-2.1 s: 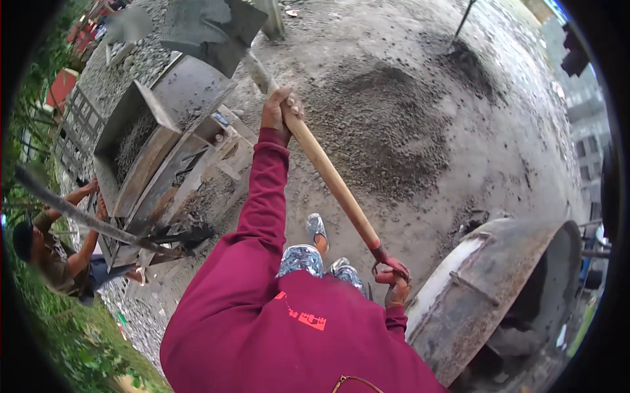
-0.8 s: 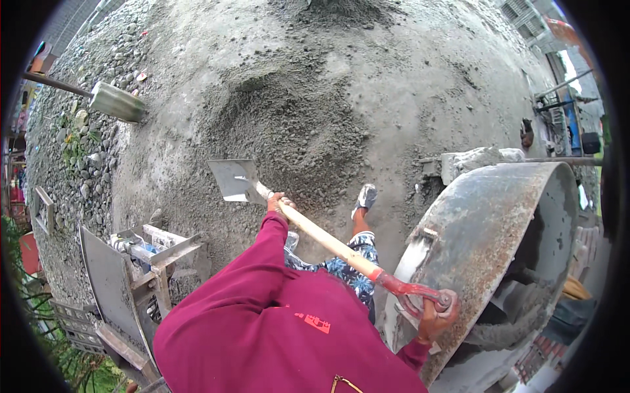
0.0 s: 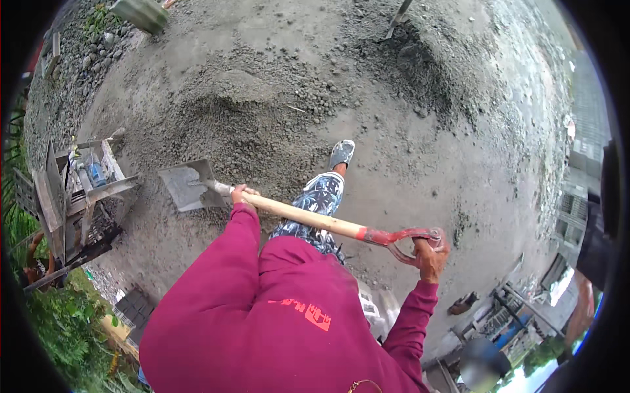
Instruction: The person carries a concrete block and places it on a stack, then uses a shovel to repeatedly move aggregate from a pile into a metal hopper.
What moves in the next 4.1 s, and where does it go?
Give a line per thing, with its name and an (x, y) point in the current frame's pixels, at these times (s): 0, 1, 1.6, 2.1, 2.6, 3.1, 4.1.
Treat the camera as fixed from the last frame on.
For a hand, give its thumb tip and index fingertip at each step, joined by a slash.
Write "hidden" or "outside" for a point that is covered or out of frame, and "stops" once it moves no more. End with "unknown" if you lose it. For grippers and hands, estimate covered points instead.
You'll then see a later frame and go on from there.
wooden shovel with red D-grip: (293, 213) (466, 101) (450, 122) (455, 124) (501, 119) (470, 118) (353, 108)
left hand: (249, 185)/(249, 189) (446, 92)/(446, 95) (438, 109)/(440, 113) (441, 111)/(442, 114) (485, 118)/(480, 122) (453, 112)/(454, 115) (313, 108)/(315, 112)
right hand: (419, 243)/(425, 242) (538, 140)/(529, 129) (531, 157)/(519, 150) (531, 165)/(520, 157) (564, 124)/(556, 114) (558, 145)/(556, 143) (477, 117)/(482, 114)

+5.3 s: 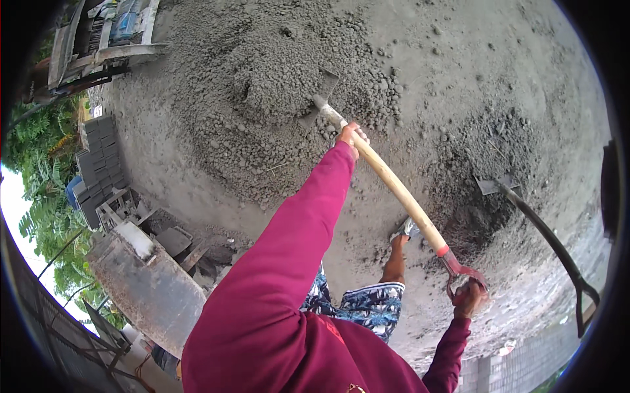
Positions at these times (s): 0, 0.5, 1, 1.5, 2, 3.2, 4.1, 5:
wooden shovel with red D-grip: (386, 175) (371, 237) (443, 218) (376, 193) (407, 241) (343, 289) (346, 279) (461, 252)
left hand: (354, 122)/(354, 126) (336, 162)/(333, 168) (436, 188)/(435, 189) (356, 146)/(354, 148) (405, 204)/(402, 204) (313, 211)/(311, 214) (340, 242)/(339, 244) (462, 219)/(457, 220)
right hand: (474, 278)/(471, 279) (435, 327)/(441, 325) (489, 329)/(487, 329) (451, 306)/(450, 306) (446, 346)/(448, 341) (412, 365)/(416, 363) (400, 363)/(398, 363) (473, 372)/(472, 372)

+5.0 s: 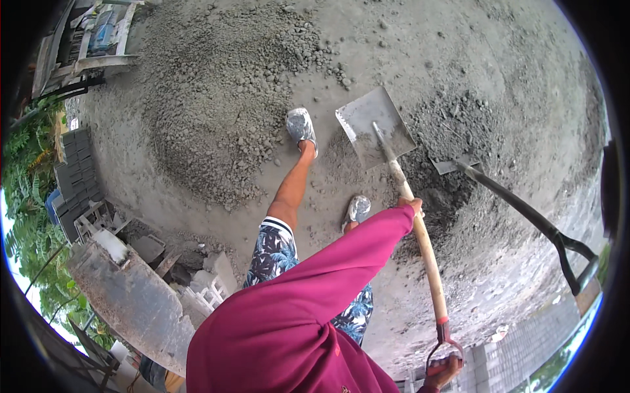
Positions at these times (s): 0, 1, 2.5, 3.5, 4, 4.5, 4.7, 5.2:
wooden shovel with red D-grip: (420, 231) (297, 50) outside outside (146, 1) (91, 22) (76, 42) (63, 117)
left hand: (419, 199)/(414, 202) (260, 46)/(262, 53) (185, 13)/(190, 13) outside (130, 23)/(136, 21) (94, 62)/(99, 58) (96, 85)/(99, 81) (103, 137)/(110, 132)
right hand: (454, 354)/(454, 354) (510, 110)/(522, 122) unknown

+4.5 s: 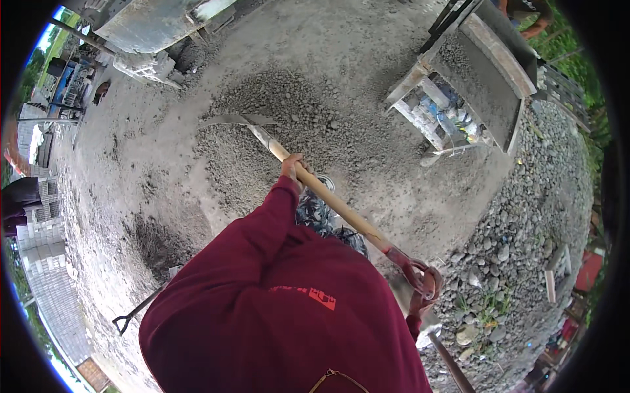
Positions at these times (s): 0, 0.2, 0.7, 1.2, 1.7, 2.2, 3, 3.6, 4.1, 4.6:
wooden shovel with red D-grip: (325, 196) (320, 173) (309, 67) (284, 2) (327, 2) (333, 13) (334, 3) (341, 1) (332, 5) (345, 11)
left hand: (302, 156)/(301, 161) (278, 145)/(278, 150) (259, 98)/(262, 103) (254, 55)/(259, 57) (326, 30)/(328, 31) (328, 36)/(330, 37) (330, 13)/(332, 13) (337, 17)/(341, 19) (327, 15)/(330, 13) (346, 37)/(347, 34)
right hand: (420, 278)/(427, 271) (439, 214)/(447, 207) (391, 16)/(395, 14) outside outside outside outside outside outside outside

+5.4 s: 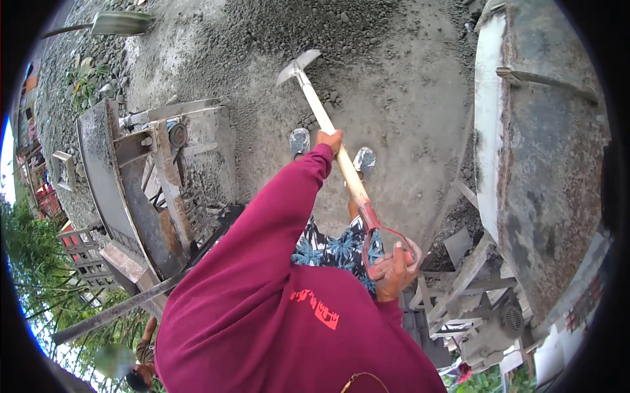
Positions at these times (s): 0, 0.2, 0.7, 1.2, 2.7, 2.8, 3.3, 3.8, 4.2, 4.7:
wooden shovel with red D-grip: (337, 152) (356, 182) (373, 129) (348, 188) (306, 238) (308, 242) (332, 299) (326, 280) (331, 312) (310, 289)
left hand: (339, 132)/(338, 142) (365, 183)/(363, 189) (368, 105)/(356, 106) (345, 172)/(340, 178) (322, 218)/(316, 214) (322, 216)/(316, 212) (341, 287)/(333, 280) (342, 261)/(333, 249) (342, 306)/(335, 301) (322, 269)/(314, 263)
right hand: (402, 245)/(406, 242) (426, 297)/(428, 293) (423, 235)/(414, 241) (421, 282)/(420, 275) (313, 334)/(323, 331) (319, 326)/(324, 322) (334, 372)/(334, 369) (311, 347)/(310, 344) (330, 381)/(328, 377) (316, 349)/(318, 346)

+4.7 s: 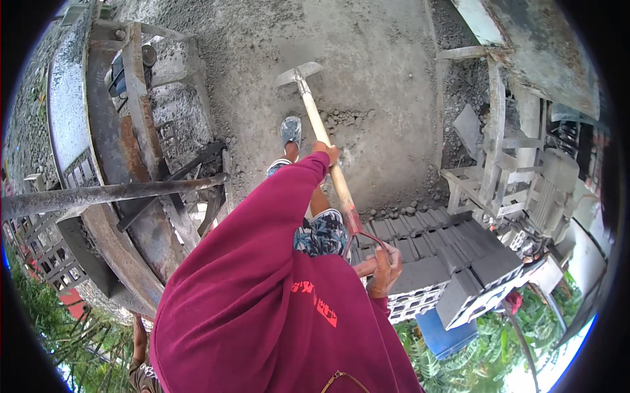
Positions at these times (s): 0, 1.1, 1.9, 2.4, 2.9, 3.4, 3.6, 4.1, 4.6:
wooden shovel with red D-grip: (331, 162) (376, 49) outside outside outside outside outside outside outside
left hand: (335, 148)/(323, 149) (392, 56)/(393, 64) (98, 38)/(96, 42) (51, 70)/(52, 79) (57, 80)/(56, 92) (55, 80)/(53, 94) (57, 81)/(54, 95) (58, 80)/(54, 93) (57, 74)/(54, 87)
right hand: (382, 248)/(382, 245) (464, 147)/(448, 151) outside unknown

